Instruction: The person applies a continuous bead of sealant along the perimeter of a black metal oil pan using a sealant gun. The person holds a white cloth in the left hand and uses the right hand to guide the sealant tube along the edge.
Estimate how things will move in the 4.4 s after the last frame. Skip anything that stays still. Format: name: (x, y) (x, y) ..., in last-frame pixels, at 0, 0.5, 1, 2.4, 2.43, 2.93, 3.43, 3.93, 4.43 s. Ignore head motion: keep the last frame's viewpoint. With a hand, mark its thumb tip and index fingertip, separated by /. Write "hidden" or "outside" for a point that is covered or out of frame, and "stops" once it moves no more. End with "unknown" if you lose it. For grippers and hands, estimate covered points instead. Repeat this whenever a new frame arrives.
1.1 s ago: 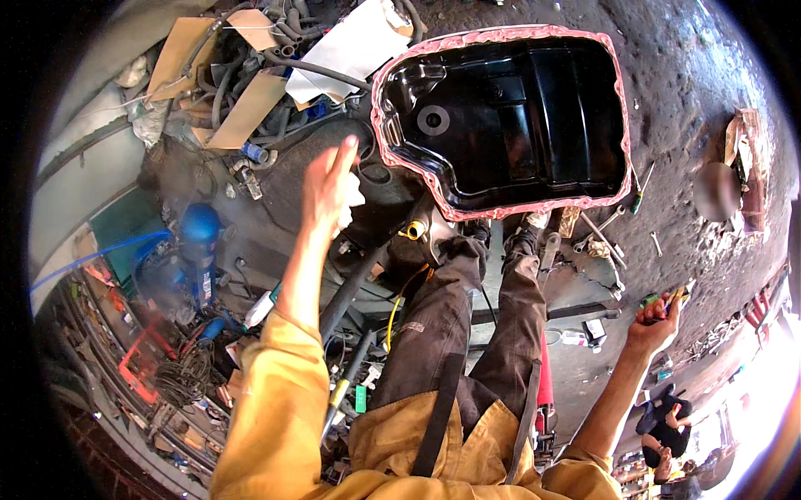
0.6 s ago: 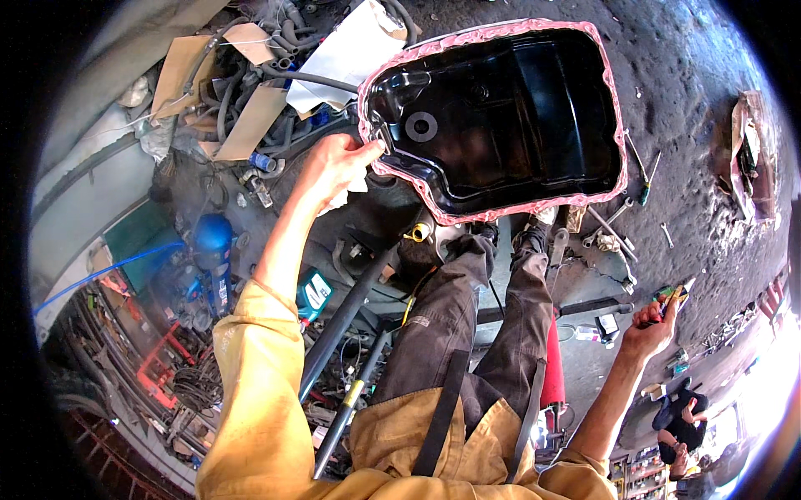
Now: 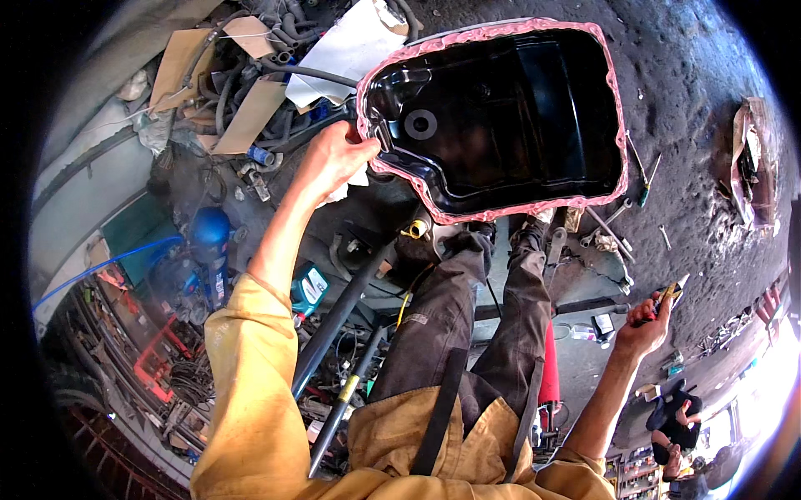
dark blue sealant tube: (665, 299) (664, 297) (649, 308) (449, 220) (448, 220) (446, 218) (440, 214) (437, 211) (427, 205)
crumpled white cloth: (347, 184) (309, 195) (344, 236) (435, 322) (438, 324) (439, 329) stops
left hand: (374, 143)/(359, 146) (322, 138)/(321, 153) (340, 184)/(344, 218) (432, 285)/(437, 280) (434, 287)/(439, 283) (437, 295)/(441, 293) stops
right hand: (672, 299)/(658, 293) (669, 299)/(655, 293) (650, 313)/(636, 309) (440, 238)/(454, 248) (441, 238)/(455, 249) (439, 233)/(454, 245) (433, 230)/(447, 241) (429, 227)/(442, 234) (424, 222)/(445, 237)

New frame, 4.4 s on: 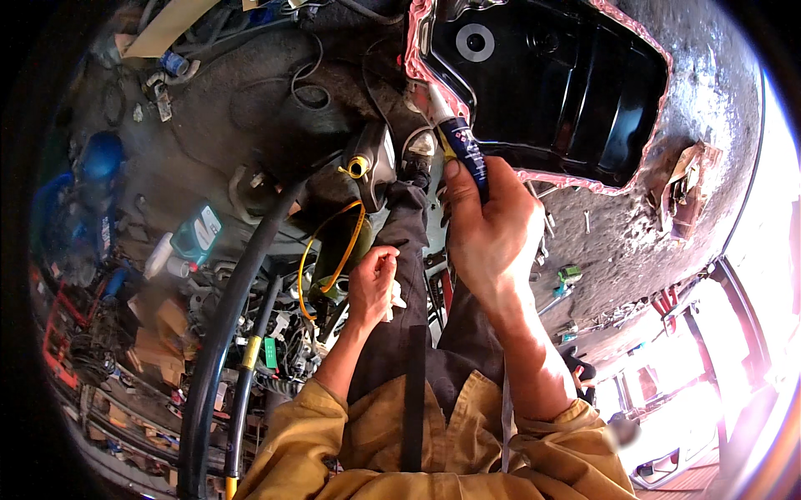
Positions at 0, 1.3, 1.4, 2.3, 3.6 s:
dark blue sealant tube: (459, 144) (468, 132) (466, 128) (474, 135) (345, 185)
right hand: (454, 165)/(470, 190) (465, 156)/(481, 182) (463, 154)/(480, 180) (471, 159)/(485, 182) (361, 232)/(381, 234)

